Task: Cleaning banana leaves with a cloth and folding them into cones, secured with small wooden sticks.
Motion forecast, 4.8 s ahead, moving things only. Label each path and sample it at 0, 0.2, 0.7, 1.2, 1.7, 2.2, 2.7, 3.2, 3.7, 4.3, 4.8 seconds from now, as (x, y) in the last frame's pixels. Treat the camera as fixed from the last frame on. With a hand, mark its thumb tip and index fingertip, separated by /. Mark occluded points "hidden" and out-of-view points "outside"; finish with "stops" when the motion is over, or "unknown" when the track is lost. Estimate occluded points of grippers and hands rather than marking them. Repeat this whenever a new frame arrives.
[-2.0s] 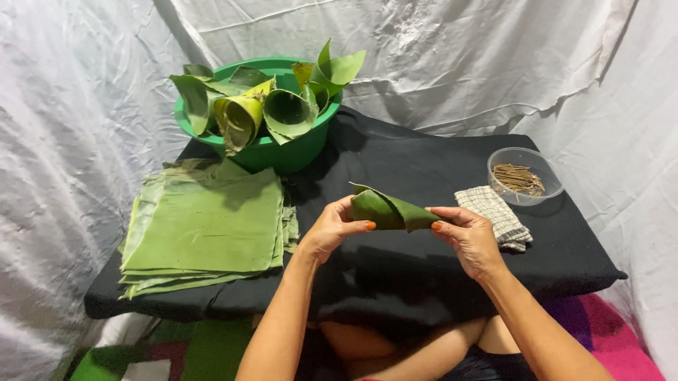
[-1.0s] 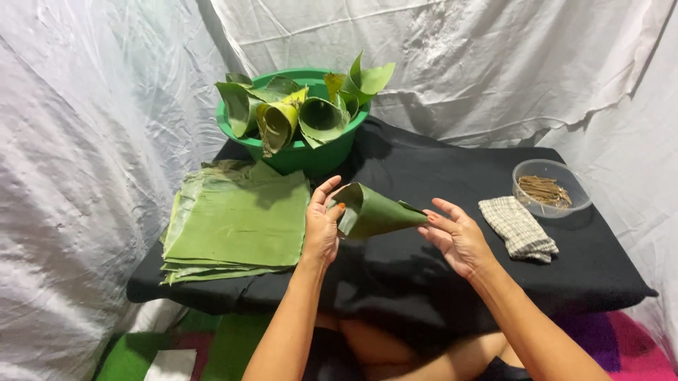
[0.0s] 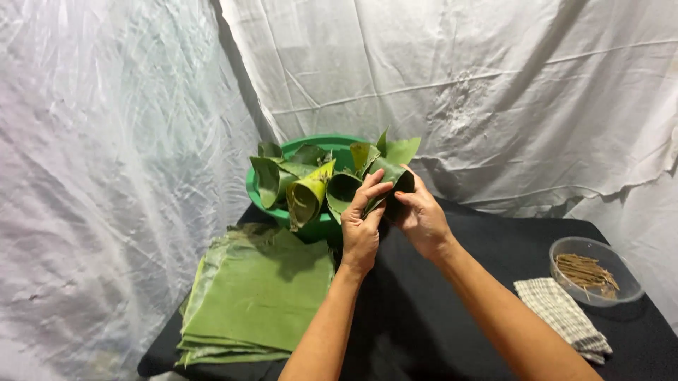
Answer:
dark green banana leaf cone: (390, 184) (379, 167) (365, 150) (367, 149) (356, 146) stops
rectangular banana leaf sheet: (261, 296) (261, 296) (261, 296) (261, 296) (261, 296) (261, 296) (261, 296) (274, 298) (284, 291) (417, 285) (466, 295)
left hand: (389, 201)/(393, 182) (378, 186)/(382, 166) (361, 163)/(350, 137) (360, 169)/(349, 140) (349, 179)/(339, 155) (260, 241)/(250, 223) (233, 308)/(222, 288) (223, 309)/(217, 295) (221, 301)/(222, 292) (351, 283)/(356, 270) (402, 283)/(412, 275)
right hand: (397, 193)/(400, 163) (386, 176)/(383, 153) (370, 165)/(386, 142) (371, 178)/(376, 154) (379, 184)/(388, 157) (328, 268)/(327, 238) (312, 356)/(296, 334) (321, 336)/(318, 308) (355, 326)/(348, 296) (464, 320)/(465, 291) (522, 335)/(524, 306)

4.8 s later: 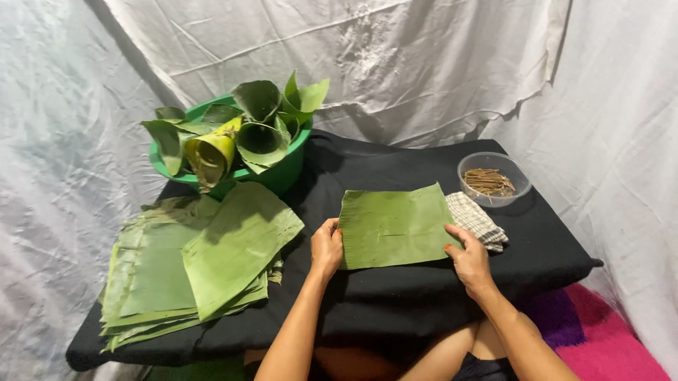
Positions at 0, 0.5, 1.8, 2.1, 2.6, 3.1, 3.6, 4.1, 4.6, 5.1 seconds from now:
folded checkered cloth: (475, 220) (475, 220) (414, 220) (392, 235) (413, 222) stops
left hand: (339, 232)/(347, 223) (344, 237)/(350, 226) (344, 247)/(350, 226) (343, 246)/(350, 225) (344, 250)/(345, 231) (343, 251)/(346, 235) (342, 247)/(343, 233) (342, 242)/(344, 228) (344, 239)/(344, 223) (335, 234)/(336, 217)
right hand: (446, 250)/(445, 226) (448, 256)/(448, 233) (432, 244)/(422, 223) (402, 248)/(395, 234) (408, 201)/(422, 183) (407, 187)/(422, 173) (411, 179)/(425, 164) (419, 168)/(438, 156) (406, 185)/(412, 169) (519, 254)/(526, 228)

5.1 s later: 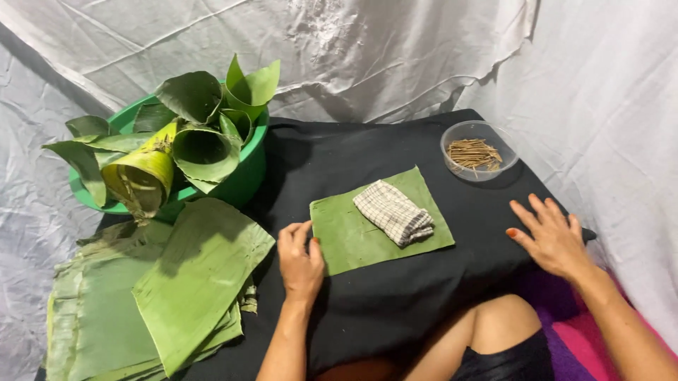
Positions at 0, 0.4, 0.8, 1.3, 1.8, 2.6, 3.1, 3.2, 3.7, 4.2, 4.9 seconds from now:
folded checkered cloth: (393, 212) (393, 212) (393, 212) (393, 212) (380, 198) (379, 229) (449, 206) (410, 211) (433, 217) (362, 207) (385, 213)
left hand: (313, 243)/(312, 224) (289, 270)/(268, 249) (288, 282)/(269, 258) (323, 252)/(315, 231) (325, 236)/(317, 212) (332, 241)/(328, 217) stops
right hand: (512, 234)/(516, 205) (523, 231)/(528, 200) (533, 227)/(533, 198) (438, 216)/(436, 209) (392, 215)/(374, 197) (399, 240)/(378, 236) (468, 223)/(447, 216) (431, 226)/(411, 224) (452, 233)/(432, 230) (372, 221)/(357, 217) (433, 192)/(432, 181)

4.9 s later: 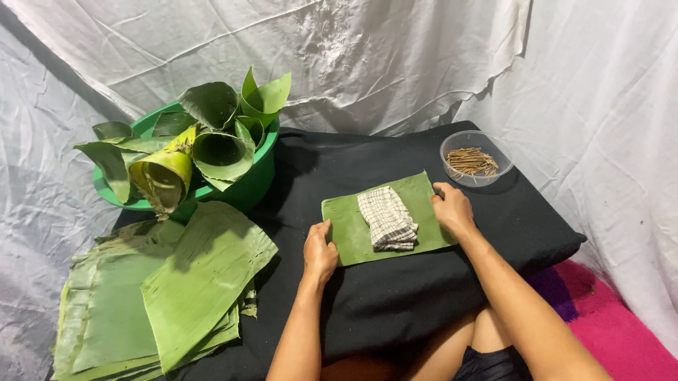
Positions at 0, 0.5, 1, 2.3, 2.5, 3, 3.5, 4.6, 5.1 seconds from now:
folded checkered cloth: (387, 218) (387, 218) (401, 213) (394, 222) (355, 229) (407, 217) (348, 225) (392, 224) (357, 227)
left hand: (332, 246)/(330, 221) (335, 247)/(332, 223) (412, 220)/(405, 200) (389, 233)/(399, 218) (349, 240)/(358, 225) (400, 225)/(410, 209) (342, 234)/(351, 221) (382, 227)/(393, 215) (350, 235)/(360, 224)
right hand: (433, 198)/(432, 187) (438, 210)/(428, 191) (443, 210)/(432, 190) stops

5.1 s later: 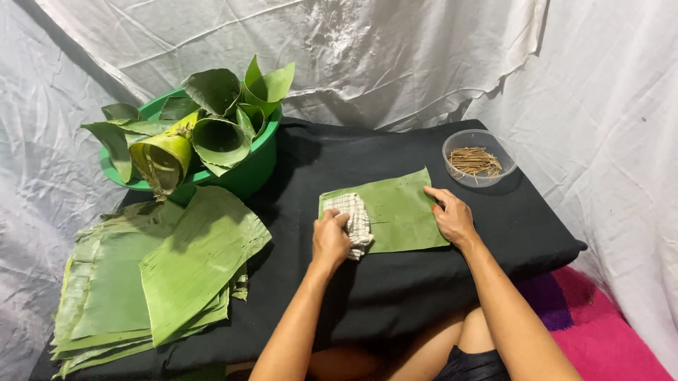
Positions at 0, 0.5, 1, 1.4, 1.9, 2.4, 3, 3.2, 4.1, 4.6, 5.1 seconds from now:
rectangular banana leaf sheet: (382, 215) (382, 215) (382, 215) (382, 215) (382, 215) (382, 215) (371, 217) (368, 196) (376, 230) stops
folded checkered cloth: (349, 222) (391, 219) (348, 218) (382, 218) (378, 212) (458, 203) (481, 215) (481, 215) (451, 194) (338, 213) (408, 204)
left hand: (340, 229)/(351, 219) (382, 224)/(394, 216) (338, 222)/(350, 211) (346, 222)/(343, 207) (325, 225)/(315, 205) (309, 223)/(302, 202) (307, 228)/(297, 201) (309, 224)/(313, 202) (319, 233)/(319, 221) stops
right hand: (435, 209)/(422, 189) (436, 209)/(422, 190) (435, 209)/(420, 189) (433, 210)/(418, 191) (364, 219)/(370, 202) (454, 227)/(437, 206) (421, 209)/(427, 191) (427, 192)/(427, 181) (454, 212)/(444, 197) (341, 231)/(331, 218) (418, 218)/(401, 209)

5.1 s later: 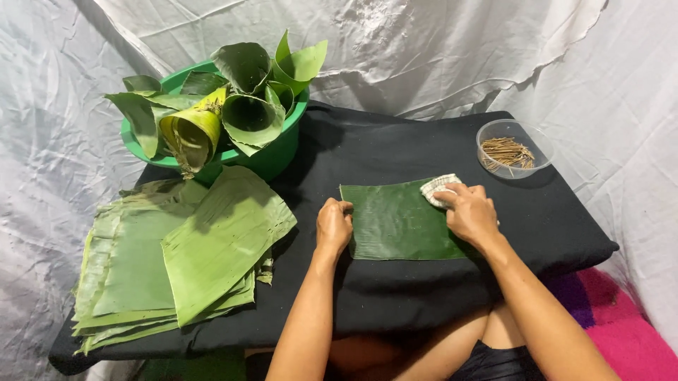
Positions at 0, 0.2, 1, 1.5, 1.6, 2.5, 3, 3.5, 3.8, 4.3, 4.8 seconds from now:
rectangular banana leaf sheet: (408, 221) (408, 221) (408, 221) (408, 221) (408, 221) (410, 211) (419, 199) (421, 217) (418, 220) (415, 243) (411, 242)
folded checkered cloth: (447, 195) (390, 230) (442, 202) (453, 195) (471, 195) (545, 217) stops
left hand: (348, 218)/(351, 209) (348, 218)/(351, 208) (347, 219)/(351, 208) (347, 220)/(352, 208) (346, 220)/(352, 207) (349, 207)/(349, 189) (354, 211)/(356, 205) (343, 197)/(345, 192) (360, 230)/(363, 219) (370, 230)/(377, 213) (364, 225)/(375, 206)
right hand: (454, 209)/(435, 199) (413, 241)/(388, 238) (448, 217)/(426, 212) (457, 209)/(437, 202) (470, 205)/(451, 197) (465, 204)/(464, 185) (486, 194)/(477, 184) (474, 218)/(471, 188) (469, 206)/(465, 178) (473, 204)/(463, 187) (479, 184)/(488, 176)

